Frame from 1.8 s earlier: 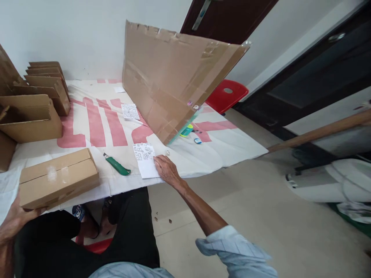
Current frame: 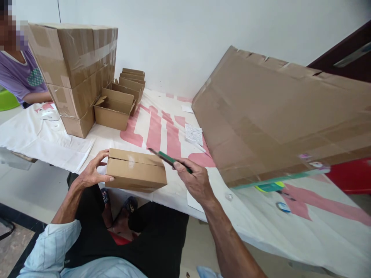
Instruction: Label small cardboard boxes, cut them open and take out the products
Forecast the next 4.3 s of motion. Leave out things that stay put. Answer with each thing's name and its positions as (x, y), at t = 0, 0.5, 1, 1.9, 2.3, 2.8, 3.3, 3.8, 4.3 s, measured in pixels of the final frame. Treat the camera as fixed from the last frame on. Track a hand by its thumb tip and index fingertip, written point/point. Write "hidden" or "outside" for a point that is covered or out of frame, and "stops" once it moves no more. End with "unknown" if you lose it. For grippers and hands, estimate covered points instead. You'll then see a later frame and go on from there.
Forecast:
small cardboard box: (136, 171) (136, 172) (135, 171) (136, 168) (135, 163) (132, 161) (138, 164) (137, 168) (138, 169)
green utility knife: (171, 161) (153, 159) (147, 157) (180, 171) (169, 174) (170, 175) (175, 190) stops
left hand: (113, 179)/(113, 158) (114, 181)/(115, 155) (114, 180)/(115, 155) (115, 179)/(115, 147) (114, 170)/(112, 140) (115, 167)/(111, 140) (111, 155)/(115, 143) (119, 179)/(117, 143) (120, 179)/(117, 143)
right hand: (174, 163)/(170, 162) (152, 159)/(151, 162) (146, 156)/(147, 162) (183, 177)/(181, 170) (171, 181)/(171, 173) (172, 185)/(175, 176) (172, 172)/(168, 161) (157, 193)/(148, 194) (163, 170)/(162, 173)

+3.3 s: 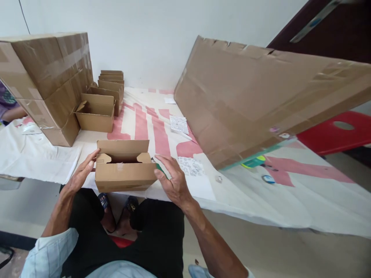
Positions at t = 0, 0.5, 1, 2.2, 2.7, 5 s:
small cardboard box: (125, 167) (123, 172) (125, 171) (127, 175) (129, 174) (134, 155)
pack of wet wipes: hidden (127, 174) (127, 174) (124, 175) (125, 167) (117, 126)
left hand: (95, 163)/(100, 149) (106, 186)/(102, 149) (107, 185)/(101, 150) (104, 194)/(102, 153) (109, 187)/(103, 149) (104, 127)/(100, 114)
right hand: (156, 169)/(153, 159) (144, 193)/(136, 196) (149, 169)/(149, 172) (134, 181)/(130, 172) (129, 173)/(127, 155) unknown

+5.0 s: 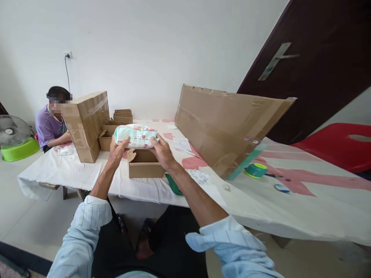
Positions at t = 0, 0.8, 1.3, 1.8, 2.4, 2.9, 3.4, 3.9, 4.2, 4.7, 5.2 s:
pack of wet wipes: (135, 137) (130, 146) (137, 121) (132, 136) (132, 144) (131, 136) (112, 125) (115, 141) (116, 147) (115, 152) (118, 151)
left hand: (128, 137)/(124, 133) (122, 141)/(124, 145) (115, 114)/(123, 115) (116, 130)/(123, 132) (116, 140)/(123, 142) (123, 135)/(124, 134) (107, 131)/(99, 117) unknown

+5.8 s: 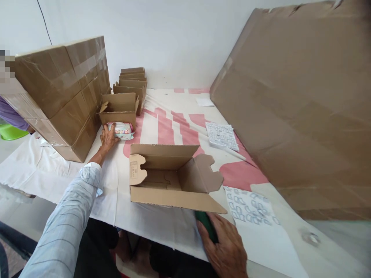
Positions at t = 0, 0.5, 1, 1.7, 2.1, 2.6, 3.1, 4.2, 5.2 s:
small cardboard box: (171, 178) (171, 178) (165, 174) (155, 199) (155, 201) (151, 204) (150, 210) (116, 165) (114, 143)
pack of wet wipes: (121, 130) (120, 132) (115, 138) (115, 138) (115, 138) (115, 138) (115, 138) (115, 138) hidden
left hand: (118, 139)/(115, 125) (117, 145)/(116, 126) (137, 196)/(129, 147) (121, 231)/(119, 171) (115, 197)/(108, 158) (106, 189)/(101, 161) (94, 196)/(95, 176) (102, 175)/(96, 165) (128, 165)/(120, 172)
right hand: (199, 224)/(203, 212) (198, 221)/(200, 208) (197, 218)/(198, 206) (198, 220)/(199, 209) (218, 228)/(214, 208) (192, 225)/(186, 204) (194, 236)/(189, 219) (147, 192)/(142, 177) (195, 215)/(194, 202)

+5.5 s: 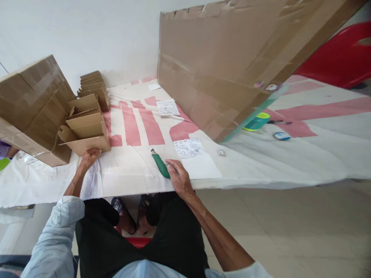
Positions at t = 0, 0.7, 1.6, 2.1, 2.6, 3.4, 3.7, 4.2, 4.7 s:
small cardboard box: (86, 135) (86, 134) (86, 131) (85, 130) (83, 131) (80, 144) stops
left hand: (101, 151)/(99, 155) (100, 152)/(99, 152) (97, 143)/(96, 151) (97, 143)/(95, 151) (95, 146)/(93, 152) (100, 181)/(99, 173) (91, 194)/(90, 186) (94, 173)/(94, 165) (89, 141)/(86, 133)
right hand: (168, 165)/(163, 162) (185, 158)/(180, 170) (164, 169)/(164, 169) (163, 170)/(164, 169) (163, 170)/(164, 170) (160, 172)/(163, 169) (156, 170)/(161, 166) (149, 179)/(150, 174) (98, 252)/(92, 243)

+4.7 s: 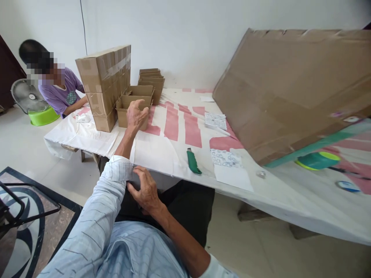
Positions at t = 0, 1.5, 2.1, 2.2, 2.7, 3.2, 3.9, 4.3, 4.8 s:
small taped cardboard box: hidden (111, 136) (115, 136) (122, 138) (139, 144) (141, 144) (144, 148) (152, 146) (155, 146)
left hand: (145, 109)/(145, 102) (106, 128)/(105, 123) (107, 128)/(98, 123) (114, 131)/(106, 125) (126, 142)/(121, 125) (129, 150)/(124, 127) (129, 161)/(127, 136) (134, 161)/(127, 134) (142, 163)/(134, 136)
right hand: (131, 181)/(130, 173) (187, 157)/(190, 151) (187, 157)/(186, 151) (187, 157)/(186, 152) (187, 158)/(186, 152) (187, 158)/(186, 152) (187, 159)/(187, 154) (188, 159)/(187, 155) (190, 145)/(187, 141)

